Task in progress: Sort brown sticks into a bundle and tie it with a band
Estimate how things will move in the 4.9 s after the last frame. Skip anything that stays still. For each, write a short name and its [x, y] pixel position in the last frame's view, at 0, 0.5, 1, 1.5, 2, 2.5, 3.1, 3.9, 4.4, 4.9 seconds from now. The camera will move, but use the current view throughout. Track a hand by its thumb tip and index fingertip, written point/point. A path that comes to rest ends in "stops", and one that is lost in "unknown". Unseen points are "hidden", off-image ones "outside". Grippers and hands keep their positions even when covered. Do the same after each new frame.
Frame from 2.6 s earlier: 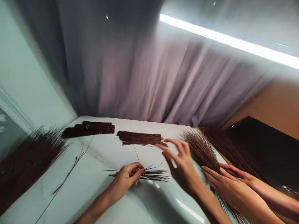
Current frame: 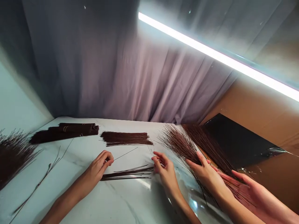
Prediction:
long thin brown stick: [114, 160] [115, 162] [117, 165] [120, 163] [122, 162] [115, 166] [121, 168] [124, 167] [87, 161] [104, 163]
thin brown stick: hidden hidden hidden hidden hidden [141, 156] [128, 160] [126, 162] hidden hidden
left hand: [112, 158]/[111, 165] [115, 160]/[113, 167] [117, 163]/[116, 169] [121, 165]/[121, 168] [120, 164]/[125, 163] [121, 160]/[123, 161] [128, 161]/[128, 169] [129, 162]/[129, 171] [101, 148]/[99, 157] [127, 168]/[130, 173]

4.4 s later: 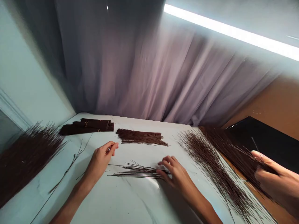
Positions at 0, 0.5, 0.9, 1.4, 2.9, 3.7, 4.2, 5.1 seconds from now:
long thin brown stick: [106, 155] [121, 159] [133, 162] [136, 161] [143, 167] [143, 166] [149, 180] [146, 175]
thin brown stick: hidden hidden hidden [144, 161] [142, 162] [141, 161] [154, 168] [152, 177]
left hand: [118, 144]/[116, 152] [143, 166]/[145, 171] [140, 159]/[140, 166] [142, 154]/[142, 162] [147, 162]/[146, 173] [146, 161]/[147, 173] [155, 174]/[152, 189] [152, 178]/[148, 194]
right hand: [159, 166]/[157, 164] [155, 141]/[154, 144] [162, 152]/[161, 155] [159, 175]/[156, 177] [159, 176]/[158, 182] [158, 177]/[156, 183] [159, 168]/[156, 174] [161, 174]/[157, 180]

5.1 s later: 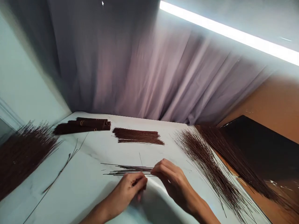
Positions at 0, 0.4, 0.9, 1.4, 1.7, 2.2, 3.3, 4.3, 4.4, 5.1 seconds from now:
long thin brown stick: [143, 174] [141, 170] [138, 172] [137, 171] [135, 169] [137, 163] hidden hidden hidden hidden
thin brown stick: [148, 176] [140, 166] [140, 169] [137, 167] [140, 167] [151, 162] hidden hidden hidden hidden
left hand: [148, 177]/[144, 193] [145, 168]/[143, 180] [143, 168]/[139, 178] [143, 169]/[139, 177] [141, 167]/[139, 176] [141, 163]/[139, 172] [137, 166]/[139, 173] unknown
right hand: [157, 173]/[153, 179] [158, 182]/[153, 187] [165, 159]/[165, 162] [158, 152]/[147, 147] [146, 159]/[142, 157] [160, 166]/[157, 166] [176, 150]/[174, 150] [151, 139]/[150, 141] [153, 139]/[150, 141] [154, 164]/[151, 166]

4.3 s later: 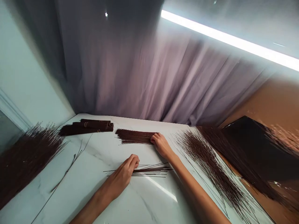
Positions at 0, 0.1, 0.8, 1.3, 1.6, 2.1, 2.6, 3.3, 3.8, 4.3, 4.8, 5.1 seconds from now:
long thin brown stick: hidden hidden [133, 157] [134, 157] [133, 156] [136, 156] [145, 172] [138, 162] [138, 165] stops
thin brown stick: hidden hidden [145, 153] [140, 157] [138, 156] [139, 157] [151, 169] [138, 159] [136, 161] [141, 165] stops
right hand: [153, 140]/[152, 142] [155, 140]/[152, 142] [157, 164]/[154, 166] [154, 166]/[151, 168] [153, 168]/[149, 168] [152, 170]/[149, 170] [151, 160]/[151, 167] [154, 176]/[148, 180] [159, 177]/[153, 180] [170, 149]/[169, 153] [166, 145]/[165, 149] [163, 146]/[156, 143]

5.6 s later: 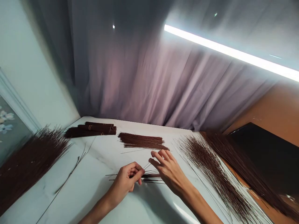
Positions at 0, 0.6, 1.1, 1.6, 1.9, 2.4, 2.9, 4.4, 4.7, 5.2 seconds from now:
thin brown stick: [147, 171] [157, 171] [170, 168] [182, 165] [187, 174] [182, 169] [191, 177] hidden hidden hidden
long thin brown stick: hidden hidden hidden hidden [143, 170] [136, 161] [135, 161] [142, 169] [145, 165] [132, 157]
left hand: [145, 168]/[143, 174] [147, 173]/[147, 179] [133, 171]/[133, 177] [136, 172]/[135, 179] [134, 169]/[134, 175] [131, 160]/[126, 166] [128, 156]/[124, 164] [138, 167]/[140, 176] [141, 168]/[144, 172] [135, 157]/[135, 161]
right hand: [154, 163]/[151, 161] [167, 164]/[163, 171] [182, 165]/[177, 173] [187, 169]/[180, 165] [194, 178]/[192, 181] [190, 173]/[189, 176] [195, 180]/[193, 182] [220, 161]/[219, 161] [211, 162]/[210, 161] [226, 165]/[227, 167]

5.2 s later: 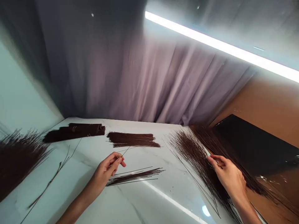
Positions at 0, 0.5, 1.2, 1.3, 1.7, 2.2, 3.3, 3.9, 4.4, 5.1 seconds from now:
long thin brown stick: [120, 158] [112, 159] [122, 164] [123, 164] [121, 165] [122, 165] [133, 177] [129, 174] [128, 179] [128, 173]
thin brown stick: hidden hidden [131, 159] [131, 159] [129, 161] [128, 162] [139, 173] [130, 171] [129, 174] [138, 168]
left hand: [122, 158]/[123, 162] [119, 156]/[121, 161] [126, 160]/[130, 161] [126, 160]/[129, 165] [127, 157]/[129, 166] [126, 159]/[127, 170] [139, 185]/[134, 200] [134, 172]/[132, 181] [135, 176]/[133, 184] [131, 168]/[129, 176]
right hand: [211, 156]/[213, 158] [143, 145]/[140, 146] [144, 169]/[141, 172] [144, 170]/[140, 173] [142, 173]/[138, 174] [141, 171]/[140, 177] [143, 167]/[144, 174] [145, 183]/[145, 190] [156, 165]/[153, 161] [152, 168]/[147, 165]

